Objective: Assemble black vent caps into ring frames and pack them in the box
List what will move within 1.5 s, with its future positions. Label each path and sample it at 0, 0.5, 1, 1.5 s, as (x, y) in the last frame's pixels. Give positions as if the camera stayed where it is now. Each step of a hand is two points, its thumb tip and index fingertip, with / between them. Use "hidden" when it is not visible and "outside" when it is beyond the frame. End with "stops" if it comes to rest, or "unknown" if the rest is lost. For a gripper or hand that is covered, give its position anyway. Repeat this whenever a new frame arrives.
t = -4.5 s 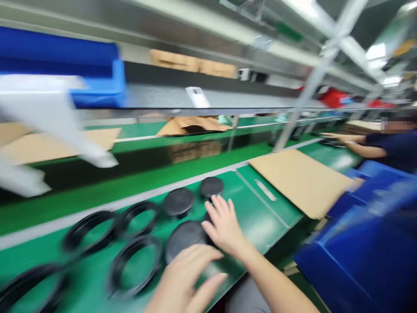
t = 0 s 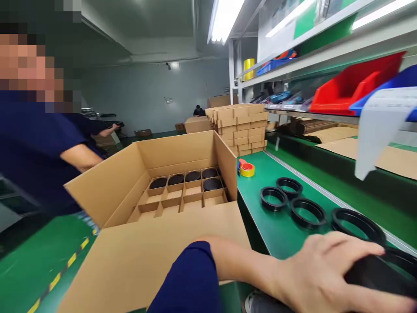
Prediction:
round black vent cap: (378, 280) (182, 177) (197, 188) (192, 186)
left hand: outside/(411, 304) (191, 183)/(183, 170) (203, 190)/(201, 184) (209, 218)/(219, 194)

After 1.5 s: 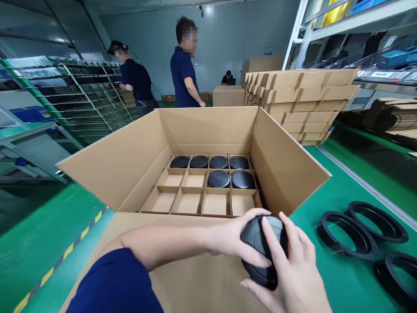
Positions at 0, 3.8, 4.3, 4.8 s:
round black vent cap: (264, 250) (210, 179) hidden hidden
right hand: (255, 272)/(272, 225) outside unknown

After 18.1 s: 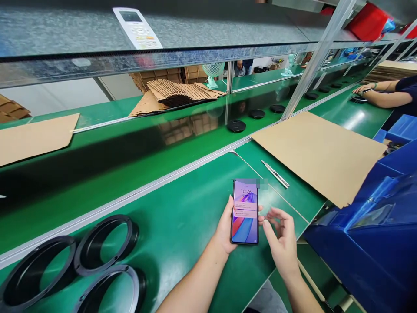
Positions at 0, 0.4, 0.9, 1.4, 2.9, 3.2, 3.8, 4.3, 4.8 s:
right hand: (266, 221)/(272, 210) (245, 235)/(277, 200) (263, 213)/(272, 195) (250, 215)/(265, 195) (265, 220)/(269, 199) (268, 218)/(266, 201) (248, 221)/(260, 199) (257, 240)/(261, 205) (257, 231)/(261, 205)

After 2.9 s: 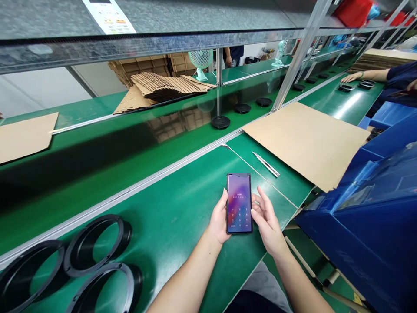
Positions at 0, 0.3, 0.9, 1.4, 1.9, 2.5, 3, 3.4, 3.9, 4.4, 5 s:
right hand: (255, 209)/(260, 189) (258, 207)/(256, 191) (239, 211)/(251, 189) (247, 228)/(252, 195) (247, 219)/(251, 195) (246, 229)/(251, 195) (245, 224)/(251, 195) (244, 224)/(250, 195) (244, 224)/(250, 195) (244, 224)/(250, 195) (244, 231)/(246, 193)

